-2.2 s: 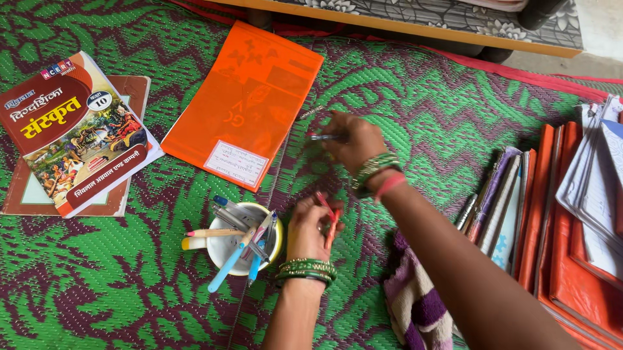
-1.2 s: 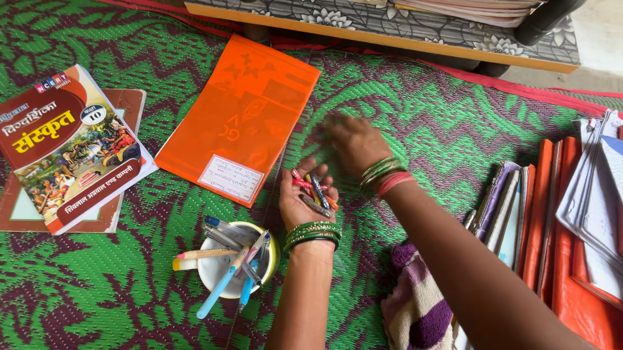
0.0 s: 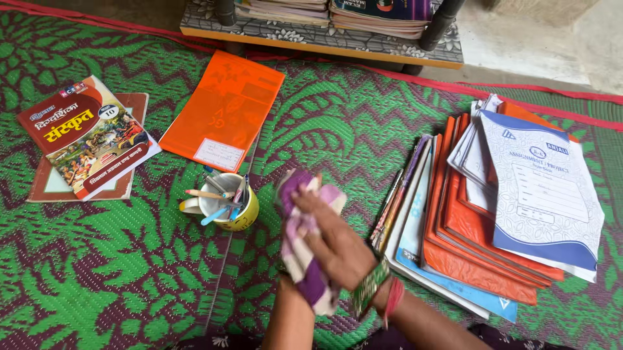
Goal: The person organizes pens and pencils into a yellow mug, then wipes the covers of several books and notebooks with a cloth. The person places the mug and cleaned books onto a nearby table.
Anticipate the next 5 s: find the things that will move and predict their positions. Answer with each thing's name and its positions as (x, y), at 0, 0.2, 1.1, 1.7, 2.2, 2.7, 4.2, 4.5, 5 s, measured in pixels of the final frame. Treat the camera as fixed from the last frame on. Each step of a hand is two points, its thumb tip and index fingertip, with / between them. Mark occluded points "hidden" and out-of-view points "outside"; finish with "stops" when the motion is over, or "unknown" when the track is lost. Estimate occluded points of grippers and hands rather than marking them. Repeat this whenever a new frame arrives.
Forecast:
yellow Smile mug with pens: (228, 202) (228, 202) (228, 202) (228, 202) (228, 202) (228, 202) (230, 196) (253, 166) outside
bunch of crayons: hidden hidden (299, 211) (294, 224) (290, 234) (277, 251) hidden hidden hidden
purple and cream striped cloth: (307, 238) (319, 232) (370, 204) (311, 219) (350, 182) (332, 194) stops
left hand: (298, 197)/(324, 182) (305, 202)/(322, 183) (279, 193)/(298, 173) (296, 188)/(301, 170) (271, 213)/(283, 203) (256, 230)/(276, 218) (183, 178)/(198, 173) (214, 125)/(216, 129) outside
right hand: (303, 222)/(300, 184) (319, 212)/(318, 175) (370, 192)/(365, 191) (312, 213)/(306, 189) (371, 162)/(371, 151) (307, 220)/(307, 207) (228, 229)/(252, 169) (246, 200)/(280, 124) outside

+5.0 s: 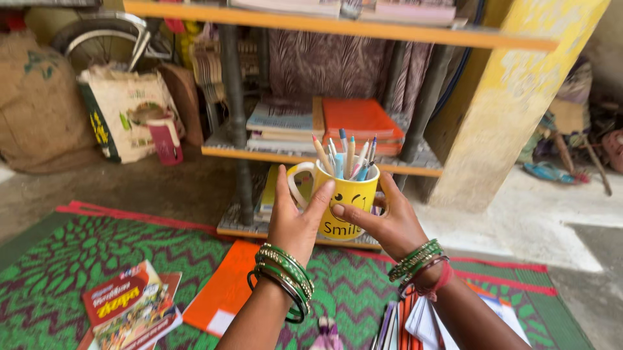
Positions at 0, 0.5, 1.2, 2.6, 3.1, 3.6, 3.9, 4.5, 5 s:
yellow Smile mug with pens: (344, 200) (389, 38) outside outside stops
left hand: (325, 185)/(286, 168) (372, 36)/(344, 12) outside (322, 17)/outside (319, 18)/outside (298, 12)/outside outside (256, 6)/(236, 2) outside
right hand: (341, 210)/(358, 171) (389, 35)/(399, 26) outside outside outside (380, 29)/(386, 13) (347, 11)/(355, 12) (306, 9)/(326, 0) (323, 9)/(332, 6)

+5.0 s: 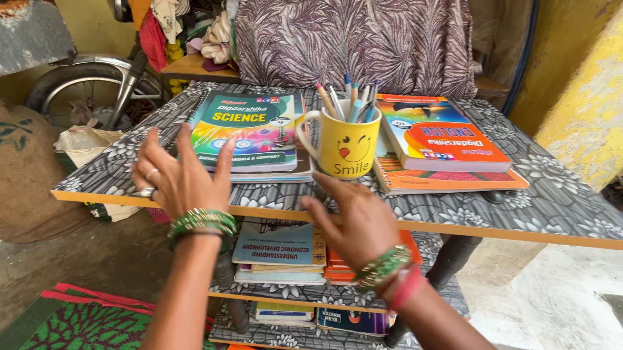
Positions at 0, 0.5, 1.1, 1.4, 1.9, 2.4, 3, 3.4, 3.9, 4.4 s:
orange English textbook: (440, 132) (441, 132) (458, 139) (453, 137) (467, 136) (467, 136) hidden hidden hidden hidden
left hand: (228, 142)/(187, 131) (407, 198)/(384, 171) (401, 196)/(387, 179) (398, 193)/(382, 177) (360, 244)/(355, 209) outside outside outside outside outside
right hand: (305, 201)/(321, 177) (467, 162)/(492, 146) (487, 181)/(506, 161) (486, 177)/(514, 147) (407, 234)/(420, 190) outside/(400, 347) outside outside outside outside

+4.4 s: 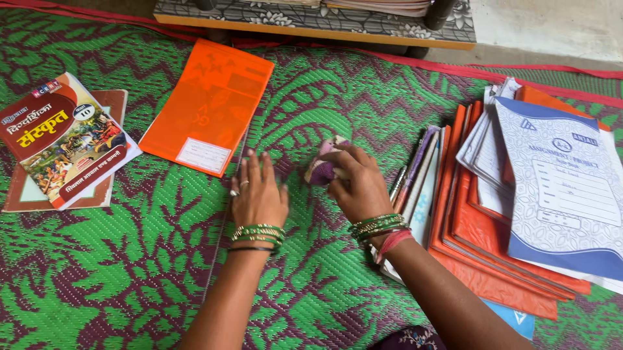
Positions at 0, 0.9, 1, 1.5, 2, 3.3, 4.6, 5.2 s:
purple and cream striped cloth: (327, 163) (223, 155) (219, 164) (228, 159) (242, 197) (313, 201) (205, 158) (242, 136)
orange notebook with white label: (207, 107) (329, 191) (330, 196) (327, 202) (315, 203) (314, 184) (285, 186) (285, 187)
left hand: (282, 187)/(262, 153) (252, 224)/(258, 208) (235, 193)/(231, 162) (236, 197)/(227, 162) (231, 189)/(223, 166) (254, 183)/(244, 180) (205, 207)/(184, 186) (206, 208)/(186, 185)
right hand: (334, 184)/(328, 154) (263, 169)/(270, 159) (259, 211)/(253, 171) (263, 200)/(262, 165) (277, 232)/(273, 200) (335, 223)/(342, 186) (252, 197)/(246, 172) (280, 165)/(291, 136)

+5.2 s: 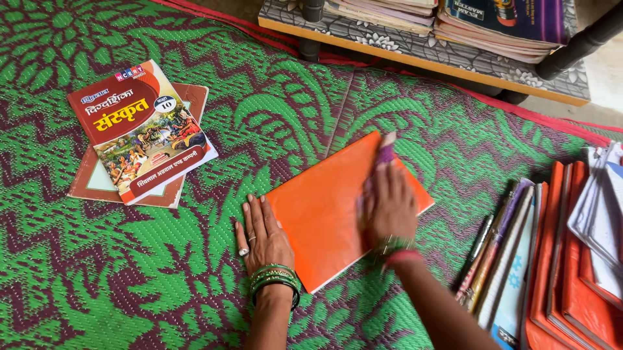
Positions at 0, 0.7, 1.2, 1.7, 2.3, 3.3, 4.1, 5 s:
purple and cream striped cloth: (380, 170) (326, 190) (399, 168) (429, 244) (509, 254) (588, 346) outside (498, 271)
orange notebook with white label: (339, 210) (347, 206) (336, 211) (359, 259) (413, 261) (430, 270) (472, 186) (469, 140)
left hand: (275, 224)/(260, 197) (278, 218)/(263, 192) (281, 227)/(273, 181) (367, 212)/(361, 192) (358, 236)/(364, 207) (331, 207)/(254, 155) (526, 317)/(517, 239) (473, 244)/(453, 203)
right hand: (365, 195)/(383, 166) (336, 238)/(329, 210) (384, 192)/(401, 164) (435, 248)/(428, 236) (507, 210)/(502, 192) (579, 281)/(594, 251) outside (571, 224)/(568, 187)

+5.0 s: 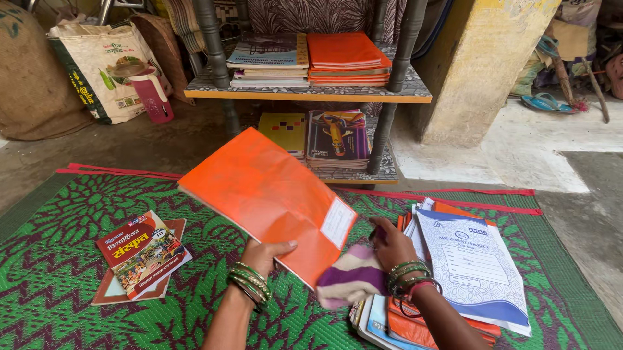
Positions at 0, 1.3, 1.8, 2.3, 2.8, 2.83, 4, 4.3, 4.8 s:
purple and cream striped cloth: (352, 275) (308, 184) (303, 185) (213, 250) (184, 274) (191, 276) (270, 270) (296, 243) (298, 242)
orange notebook with white label: (268, 202) (288, 133) stops
red Sanskrit textbook: (143, 254) (143, 254) (143, 254) (143, 254) (155, 250) (161, 252) (295, 277) (296, 282) (299, 281)
left hand: (294, 245)/(295, 233) (260, 154)/(262, 142) (266, 173)/(265, 150) (190, 241)/(178, 224) (154, 287)/(135, 274) (162, 288)/(143, 276) (270, 293)/(257, 269) stops
right hand: (375, 237)/(373, 220) (306, 158)/(309, 144) (307, 159)/(313, 142) (207, 215)/(212, 200) (189, 272)/(191, 244) (197, 275)/(199, 247) (274, 276)/(263, 258) (291, 258)/(292, 243) (290, 257)/(293, 241)

